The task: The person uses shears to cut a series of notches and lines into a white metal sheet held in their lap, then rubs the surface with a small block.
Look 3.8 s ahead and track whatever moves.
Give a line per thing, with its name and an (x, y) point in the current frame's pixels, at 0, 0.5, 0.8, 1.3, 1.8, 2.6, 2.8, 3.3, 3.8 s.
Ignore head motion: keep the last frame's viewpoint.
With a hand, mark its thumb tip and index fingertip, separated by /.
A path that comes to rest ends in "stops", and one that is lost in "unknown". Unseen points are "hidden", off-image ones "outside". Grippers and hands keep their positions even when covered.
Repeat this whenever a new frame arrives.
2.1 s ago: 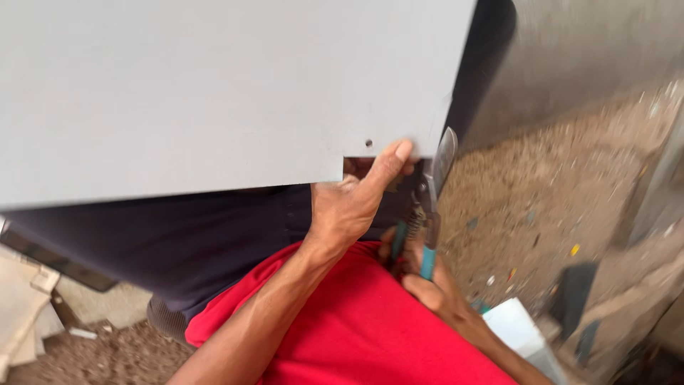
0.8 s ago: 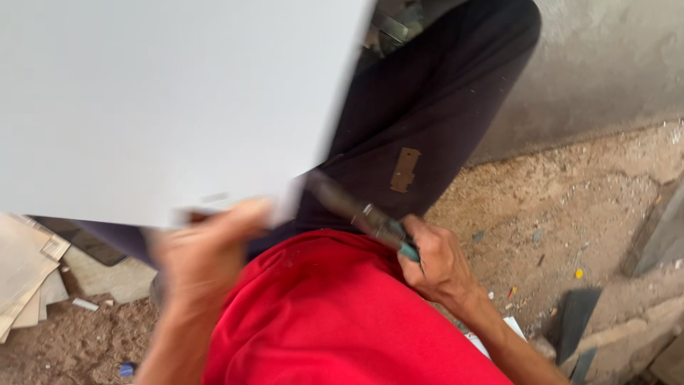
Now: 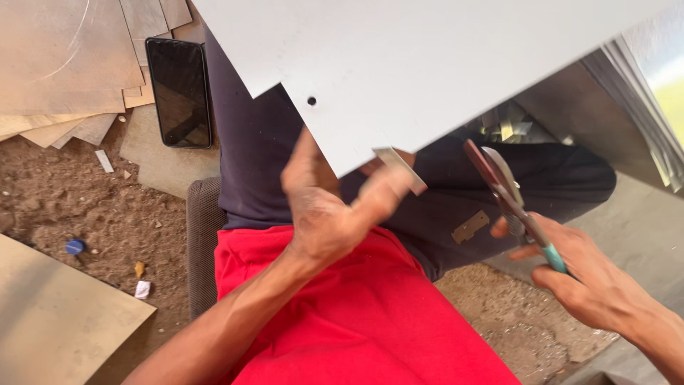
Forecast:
white metal sheet: (395, 59) (393, 60) (395, 59) (387, 62) (384, 58) (405, 69) (406, 66) (412, 69) (404, 73)
teal-handled metal shears: (513, 205) (527, 190) (506, 173) (496, 177) (463, 182) (500, 186) (449, 213) (478, 184) (417, 200)
left hand: (394, 169)/(376, 140) (428, 160)/(415, 133) (412, 136)/(417, 126) (409, 139)/(402, 123) (416, 136)/(413, 133) (405, 141)/(409, 139) (409, 144)/(408, 142) (383, 147)/(379, 118) (358, 130)/(351, 102)
right hand: (537, 275)/(500, 224) (553, 264)/(522, 216) (551, 243)/(522, 205) (526, 242)/(507, 223) (464, 241)/(457, 237) (541, 242)/(527, 228) (453, 290)/(435, 249) (492, 239)/(488, 221) (437, 256)/(427, 245)

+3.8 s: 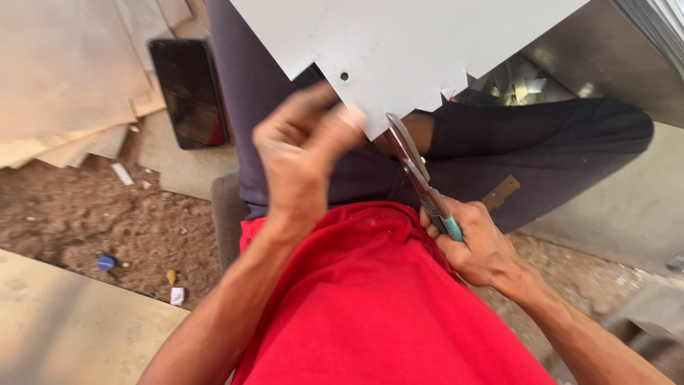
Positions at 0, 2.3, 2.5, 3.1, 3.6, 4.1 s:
white metal sheet: (395, 45) outside outside (539, 53) (604, 34) (543, 50)
teal-handled metal shears: (421, 182) (401, 259) stops
small brown metal template block: (500, 192) (500, 192) (500, 192) (500, 192) (545, 226) (597, 263)
left hand: (349, 114)/(340, 83) outside outside (354, 65)/(346, 90) (532, 206)/(654, 171) (466, 204)/(559, 189)
right hand: (444, 239)/(434, 228) (465, 259)/(485, 237) (530, 265)/(527, 246) (615, 265)/(591, 255) (485, 248)/(492, 241) (578, 250)/(593, 249)

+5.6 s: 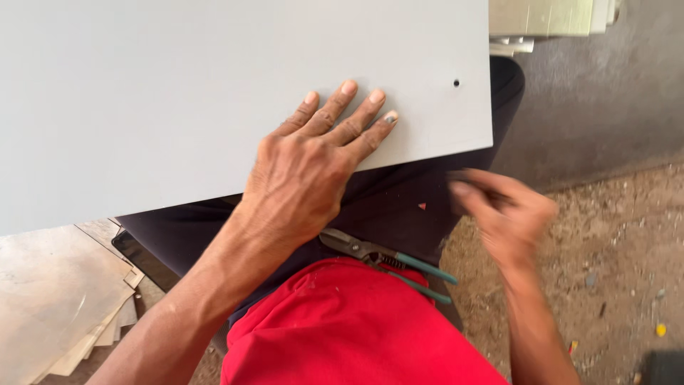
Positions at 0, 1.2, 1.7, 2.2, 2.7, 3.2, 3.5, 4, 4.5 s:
white metal sheet: (224, 96) (232, 102) (234, 127) (187, 207) (188, 215) (184, 162) (223, 120) (235, 111) (207, 104)
teal-handled metal shears: (379, 258) (379, 258) (385, 244) (361, 243) (327, 248) (378, 201) (393, 216) (400, 210) (378, 180)
small brown metal template block: (457, 180) (477, 180) (416, 196) stops
left hand: (338, 152)/(393, 115) (331, 157)/(389, 119) (360, 130)/(365, 128) (233, 278)/(213, 251) (236, 288)/(235, 265) (259, 222)/(266, 211) (341, 144)/(349, 142) (344, 147)/(345, 138) (330, 155)/(332, 145)
right hand: (464, 181)/(471, 169) (482, 168)/(490, 156) (429, 252)/(427, 247) (421, 283)/(388, 262) (388, 284)/(374, 265) (415, 260)/(393, 246) (390, 292)/(368, 250) (381, 266)/(378, 255) (364, 245)/(351, 220)

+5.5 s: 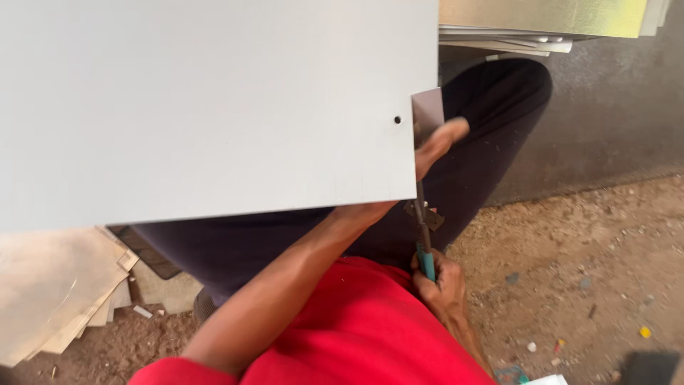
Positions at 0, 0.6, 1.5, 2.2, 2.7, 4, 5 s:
white metal sheet: (214, 107) (200, 102) (342, 99) (178, 194) (162, 207) (159, 172) (224, 143)
teal-handled metal shears: (423, 235) (463, 225) (474, 202) (424, 262) (346, 243) (421, 231) (395, 240)
rectangular metal offcut strip: (427, 111) (412, 137) (412, 137) (412, 137) (412, 137) (412, 137) hidden
left hand: (398, 163)/(394, 153) (365, 216)/(369, 177) (469, 163)/(466, 159) (237, 254)/(234, 245) (207, 284)/(174, 240) (197, 241)/(202, 215) (334, 188)/(340, 180)
right hand: (423, 276)/(418, 269) (440, 275)/(434, 266) (449, 265)/(434, 249) (448, 305)/(423, 281) (395, 287)/(357, 249) (437, 286)/(419, 267) (406, 309)/(392, 278)

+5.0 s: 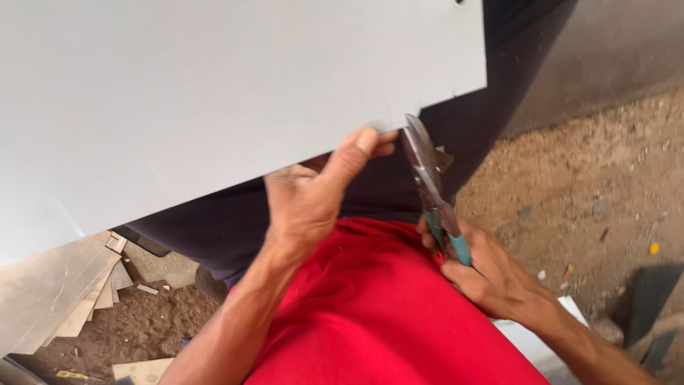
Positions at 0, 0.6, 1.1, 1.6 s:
teal-handled metal shears: (433, 192) (454, 182) (423, 167) (471, 170)
left hand: (368, 140)/(373, 127) (349, 144)/(355, 132) (405, 116)/(408, 102) (384, 120)/(393, 107)
right hand: (452, 269)/(431, 235) (488, 239)/(487, 235) (398, 263)/(390, 245) (502, 244)/(487, 220)

